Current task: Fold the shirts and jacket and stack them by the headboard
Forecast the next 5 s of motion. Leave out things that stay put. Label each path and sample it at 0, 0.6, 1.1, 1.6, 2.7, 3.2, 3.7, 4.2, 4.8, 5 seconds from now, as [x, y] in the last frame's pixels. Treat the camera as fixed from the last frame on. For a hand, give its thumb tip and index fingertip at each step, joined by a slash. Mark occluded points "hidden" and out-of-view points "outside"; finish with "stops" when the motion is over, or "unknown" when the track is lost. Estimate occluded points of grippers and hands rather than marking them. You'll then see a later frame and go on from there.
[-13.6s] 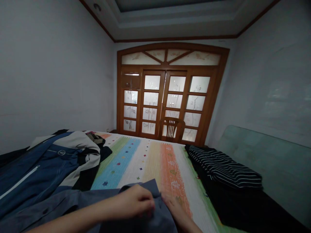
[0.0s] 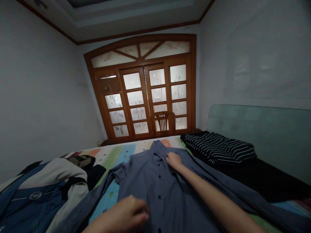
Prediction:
blue-gray button-up shirt: [160, 191] [165, 186] [163, 186] [162, 186] stops
right hand: [167, 159]/[168, 158] [167, 160]/[166, 162] [163, 160]/[164, 163] [161, 161]/[162, 164] [162, 164]/[160, 163] [163, 164]/[161, 161] [164, 164]/[162, 159] [163, 162]/[162, 159] [160, 161]/[162, 160] [162, 163]/[162, 160]

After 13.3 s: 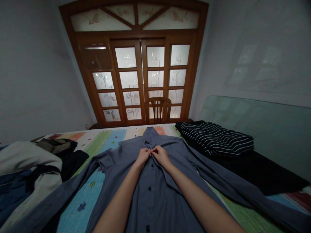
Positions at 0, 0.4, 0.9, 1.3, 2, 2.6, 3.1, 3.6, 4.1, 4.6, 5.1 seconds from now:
blue-gray button-up shirt: [153, 179] [153, 178] [153, 179] [153, 179] [153, 179] [155, 187] stops
left hand: [153, 151]/[151, 155] [153, 150]/[151, 155] [153, 150]/[150, 155] [151, 152]/[151, 154] [150, 154]/[150, 155] [151, 170]/[151, 168] [150, 164]/[153, 164] [155, 163]/[155, 165] [155, 161]/[153, 164] [156, 163]/[154, 165] [156, 161]/[154, 166]
right hand: [153, 152]/[152, 153] [153, 153]/[152, 153] [153, 151]/[153, 153] [155, 151]/[152, 153] [155, 151]/[152, 152] [161, 168]/[157, 167] [154, 162]/[154, 163] unknown

